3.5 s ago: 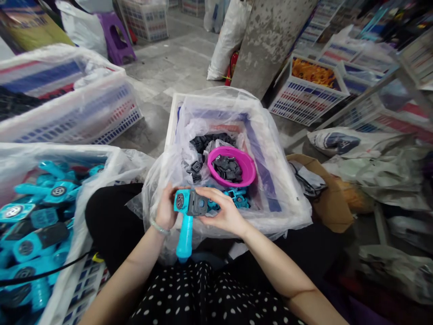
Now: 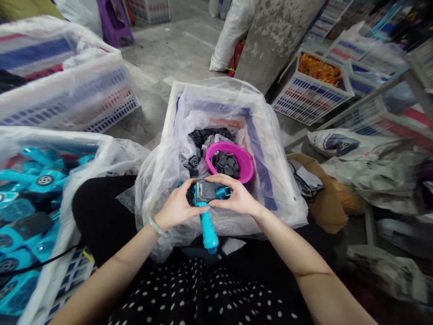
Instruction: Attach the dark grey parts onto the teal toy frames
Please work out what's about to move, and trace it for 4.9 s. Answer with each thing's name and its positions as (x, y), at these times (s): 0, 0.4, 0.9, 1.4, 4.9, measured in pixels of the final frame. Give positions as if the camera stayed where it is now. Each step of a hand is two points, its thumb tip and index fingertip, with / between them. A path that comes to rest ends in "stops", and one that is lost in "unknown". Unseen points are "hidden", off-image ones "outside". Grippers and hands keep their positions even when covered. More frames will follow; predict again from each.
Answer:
teal toy hammer frame: (205, 213) (200, 216) (188, 202) (181, 193) (185, 222)
dark grey plastic cap: (206, 190) (203, 195) (191, 193) (189, 184) hidden
left hand: (209, 208)/(201, 183) (204, 211)/(201, 183) (192, 191)/(190, 182) (185, 177)/(184, 174) (172, 188)/(182, 181)
right hand: (209, 205)/(204, 181) (207, 209)/(199, 187) (191, 208)/(188, 179) (186, 198)/(182, 168) (182, 230)/(194, 193)

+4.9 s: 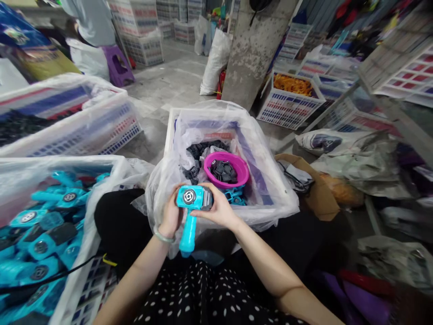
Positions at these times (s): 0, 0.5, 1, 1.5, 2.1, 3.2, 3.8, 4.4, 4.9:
teal toy hammer frame: hidden hidden hidden (209, 188) (199, 201) (205, 208) (190, 197) (178, 206) (202, 203)
dark grey plastic cap: (207, 199) (197, 202) hidden hidden hidden hidden hidden hidden hidden
dark grey plastic cap: hidden hidden hidden hidden hidden (210, 191) (182, 189) hidden hidden
dark grey plastic cap: hidden hidden hidden hidden hidden hidden hidden (188, 170) (218, 189)
left hand: (177, 186)/(185, 181) (196, 197)/(196, 190) unknown

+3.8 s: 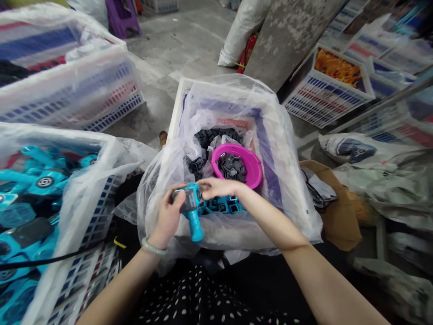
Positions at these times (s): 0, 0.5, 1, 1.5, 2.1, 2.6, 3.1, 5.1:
teal toy hammer frame: (192, 208) (176, 214) (211, 238) (203, 241) (214, 230) (207, 232) (190, 236) hidden
dark grey plastic cap: hidden (193, 168) (236, 219) (224, 226) (214, 237) (234, 226) (216, 225) hidden
left hand: (182, 188)/(183, 186) (168, 193)/(182, 186) unknown
right hand: (192, 196)/(190, 187) (198, 172)/(196, 168) (227, 240)/(235, 200) (210, 242)/(219, 209) (212, 264)/(216, 198) (214, 248)/(216, 204) (202, 243)/(200, 207) (191, 214)/(187, 209)

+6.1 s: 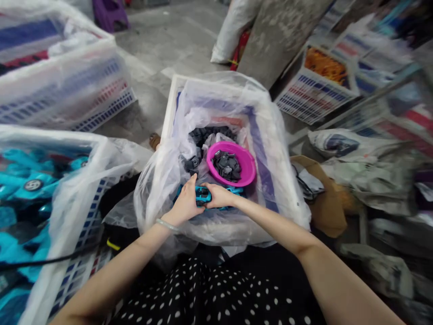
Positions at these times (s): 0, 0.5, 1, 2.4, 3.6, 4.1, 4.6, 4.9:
teal toy hammer frame: (202, 194) (205, 196) (203, 188) (187, 229) (193, 213) (170, 215) (184, 210) (189, 208)
dark grey plastic cap: hidden hidden (221, 156) (211, 217) (195, 201) hidden hidden hidden
left hand: (200, 206)/(196, 176) (209, 198)/(205, 180) (201, 183)/(195, 173) (182, 218)/(184, 195) (194, 206)/(192, 191) (156, 192)/(171, 188) (173, 193)/(185, 193) (178, 192)/(189, 192)
right hand: (205, 207)/(199, 188) (229, 180)/(228, 177) (215, 152)/(212, 151) (195, 239)/(205, 195) (195, 209)/(190, 188) (192, 164)/(193, 158) (191, 159)/(193, 155) (193, 161)/(196, 158)

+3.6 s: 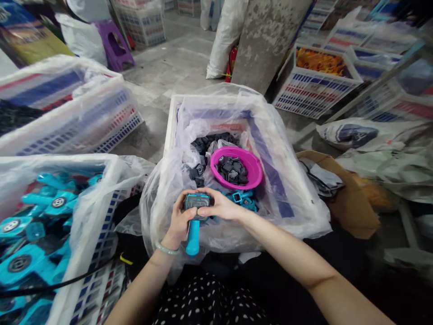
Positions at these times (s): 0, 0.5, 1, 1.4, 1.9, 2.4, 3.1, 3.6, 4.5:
teal toy hammer frame: (195, 217) (175, 221) (188, 216) (193, 213) (193, 204) (194, 204) (195, 204) (203, 221) (206, 228)
dark grey plastic cap: hidden hidden hidden hidden (198, 165) (189, 154) (205, 189) (216, 213) (211, 216)
left hand: (195, 208)/(193, 195) (161, 199)/(175, 194) (176, 199)/(188, 198) (182, 198)/(192, 197) (182, 193)/(189, 189) unknown
right hand: (196, 211)/(192, 193) (196, 171)/(196, 166) (195, 167)/(196, 163) (197, 169)/(200, 165) (197, 165)/(195, 164) (192, 163)/(193, 156) (201, 205)/(197, 178) (206, 226)/(206, 195) (210, 238)/(205, 192)

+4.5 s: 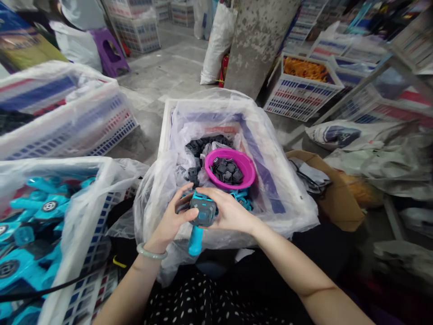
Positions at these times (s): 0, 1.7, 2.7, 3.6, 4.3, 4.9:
teal toy hammer frame: hidden (214, 194) hidden (212, 227) (204, 228) (194, 212)
dark grey plastic cap: hidden hidden hidden (224, 204) (213, 208) (203, 202)
right hand: (203, 233)/(197, 189) (225, 191)/(226, 186) (209, 162)/(209, 160) (221, 220)/(213, 187) (212, 229)/(197, 192) (198, 215)/(192, 191)

